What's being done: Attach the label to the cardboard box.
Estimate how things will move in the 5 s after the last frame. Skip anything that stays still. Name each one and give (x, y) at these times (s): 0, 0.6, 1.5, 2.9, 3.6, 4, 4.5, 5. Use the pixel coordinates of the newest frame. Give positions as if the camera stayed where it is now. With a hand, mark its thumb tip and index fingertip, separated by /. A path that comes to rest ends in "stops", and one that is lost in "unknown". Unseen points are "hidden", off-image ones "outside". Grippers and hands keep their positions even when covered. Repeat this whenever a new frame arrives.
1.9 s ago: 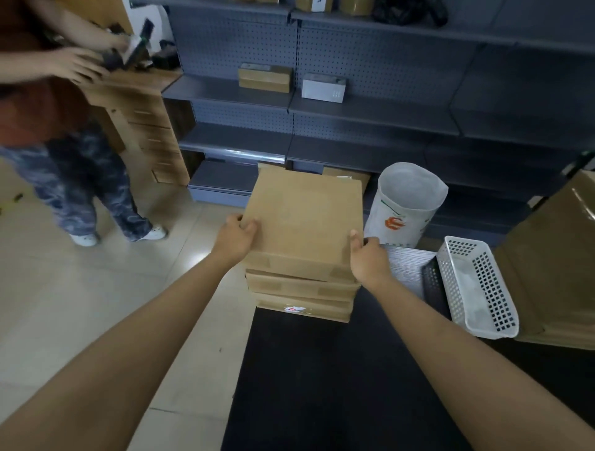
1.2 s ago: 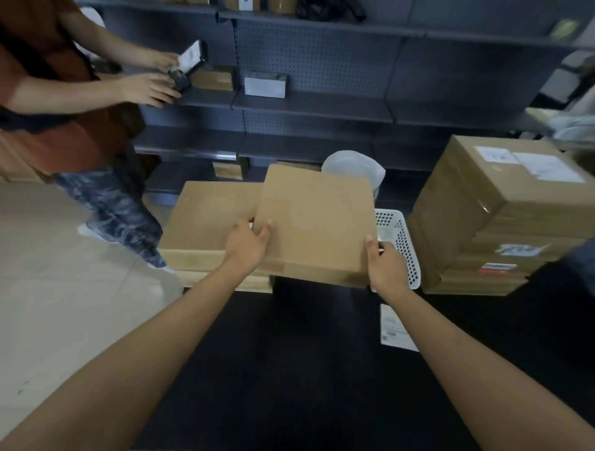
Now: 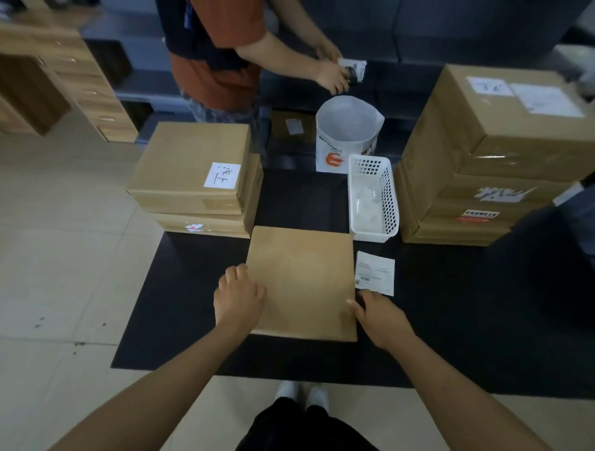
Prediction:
white printed shipping label: (375, 273) (375, 273) (370, 279) (374, 289) (371, 253) (308, 231) (270, 237) (273, 245)
left hand: (256, 279)/(243, 265) (341, 241)/(334, 229) (364, 228)/(357, 222) (352, 218)/(345, 211) (361, 220)/(348, 227) (291, 215)/(289, 222) (239, 219)/(242, 228) (243, 228)/(244, 237)
right hand: (349, 297)/(358, 294) (388, 271)/(392, 263) (394, 289)/(388, 286) (382, 302)/(374, 290) (385, 260)/(385, 244) (306, 244)/(309, 225) (295, 240)/(290, 243) (300, 248)/(292, 251)

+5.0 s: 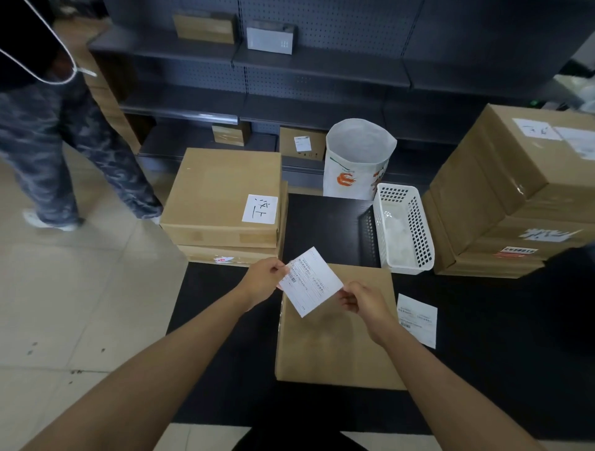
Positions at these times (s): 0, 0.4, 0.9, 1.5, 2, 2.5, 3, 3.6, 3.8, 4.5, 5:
white printed shipping label: (310, 281) (319, 284) (335, 282) (333, 285) (338, 273) (331, 239) (362, 228) (385, 227) (385, 232) (336, 263) (343, 295)
white label backing paper: hidden hidden hidden hidden (343, 285) (397, 286) (405, 239) (398, 234) stops
left hand: (286, 267)/(287, 276) (303, 271)/(298, 248) (337, 284)/(338, 284) (332, 279)/(334, 284) (336, 277)/(338, 280) (316, 224)/(314, 228) (358, 220)/(359, 223) (379, 218)/(381, 218) (376, 219)/(378, 220) (339, 264)/(335, 264) (322, 286)/(316, 299)
right hand: (346, 289)/(338, 292) (346, 283)/(337, 288) (342, 288)/(335, 291) (351, 289)/(346, 292) (352, 274)/(342, 284) (416, 298)/(416, 294) (424, 233)/(424, 231) (422, 225)/(425, 215) (413, 224)/(409, 225) (352, 267)/(351, 270) (364, 288)/(358, 294)

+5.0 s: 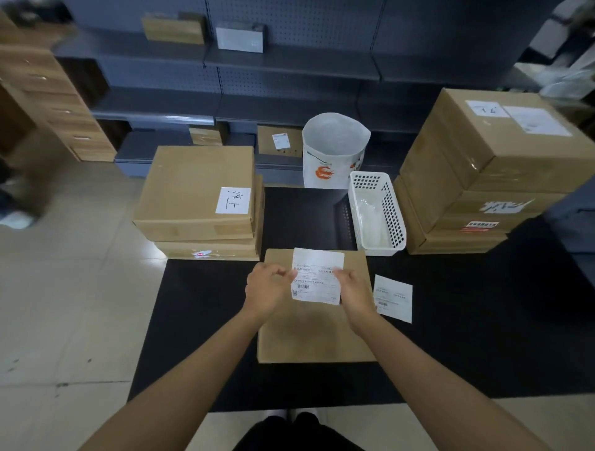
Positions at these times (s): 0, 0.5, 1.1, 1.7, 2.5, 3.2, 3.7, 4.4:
white printed shipping label: (317, 276) (316, 291) (314, 293) (317, 293) (319, 288) (317, 294) stops
left hand: (296, 268)/(292, 282) (299, 286)/(290, 292) (318, 292)/(311, 270) (318, 298)/(314, 273) (319, 309)/(315, 282) (301, 306)/(282, 286) (311, 332)/(302, 304) (278, 316)/(257, 308)
right hand: (336, 268)/(332, 274) (336, 277)/(339, 286) (320, 291)/(323, 269) (319, 295)/(321, 270) (319, 312)/(319, 289) (324, 311)/(348, 288) (319, 334)/(326, 304) (358, 313)/(373, 307)

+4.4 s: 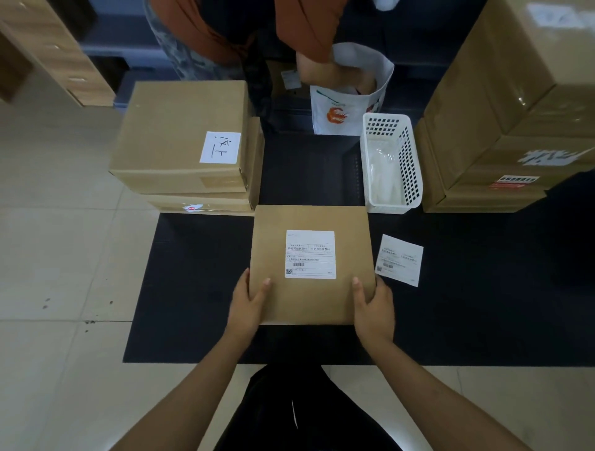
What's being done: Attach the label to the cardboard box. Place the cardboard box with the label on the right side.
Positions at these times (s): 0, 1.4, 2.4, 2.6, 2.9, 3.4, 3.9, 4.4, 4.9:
plain cardboard box: (312, 264) outside outside outside outside outside (589, 163) stops
white printed shipping label: (311, 254) (591, 323) outside outside outside (594, 154) (585, 155) (588, 154) (594, 155)
left hand: (269, 276)/(250, 266) (548, 352)/(492, 324) outside outside outside (580, 165)/(538, 171) (571, 167)/(531, 170) (570, 169)/(534, 165) outside
right hand: (357, 277)/(375, 270) outside outside outside outside outside outside outside outside

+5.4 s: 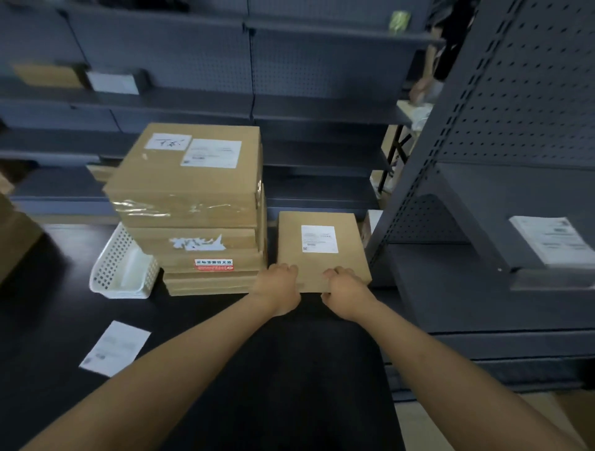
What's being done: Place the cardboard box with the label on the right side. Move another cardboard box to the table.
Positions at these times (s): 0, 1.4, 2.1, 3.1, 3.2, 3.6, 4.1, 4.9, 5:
cardboard box with handwritten sticker: outside outside outside outside outside outside (21, 302) outside outside
left hand: (297, 287)/(293, 271) outside outside outside outside outside outside outside outside
right hand: (323, 292)/(324, 275) outside outside outside outside outside (20, 325)/(46, 320) (17, 371)/(48, 365) (16, 369)/(53, 365)

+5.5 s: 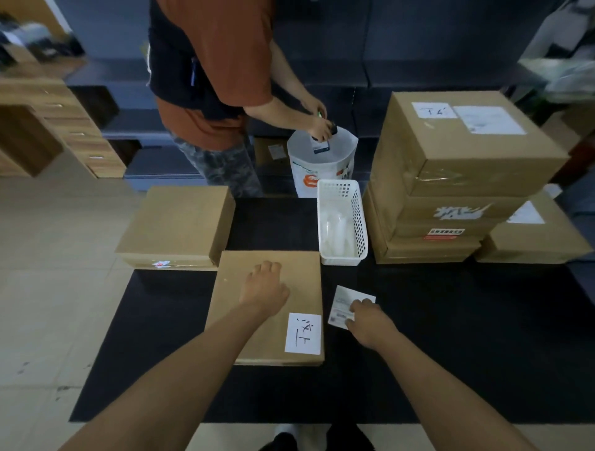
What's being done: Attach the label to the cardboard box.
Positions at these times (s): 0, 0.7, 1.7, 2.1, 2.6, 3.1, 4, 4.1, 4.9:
white printed shipping label: (351, 308) (345, 313) (352, 322) (344, 283) (347, 277) (357, 284) (356, 290) (356, 286) (343, 261)
white printed shipping label: hidden hidden (338, 320) hidden hidden hidden hidden hidden (358, 298)
left hand: (283, 280)/(278, 262) (316, 275)/(311, 266) (314, 274)/(310, 266) (318, 260)/(313, 263) (333, 267)/(334, 275) (323, 283)/(329, 285) (343, 270)/(343, 277) (343, 265)/(341, 274) (328, 238)/(326, 245)
right hand: (347, 315)/(352, 305) (360, 326)/(358, 295) (369, 327)/(359, 309) (372, 291)/(360, 268) (371, 296)/(365, 269) (382, 301)/(376, 277) (375, 317)/(381, 283) (376, 322)/(381, 280) (373, 306)/(365, 296)

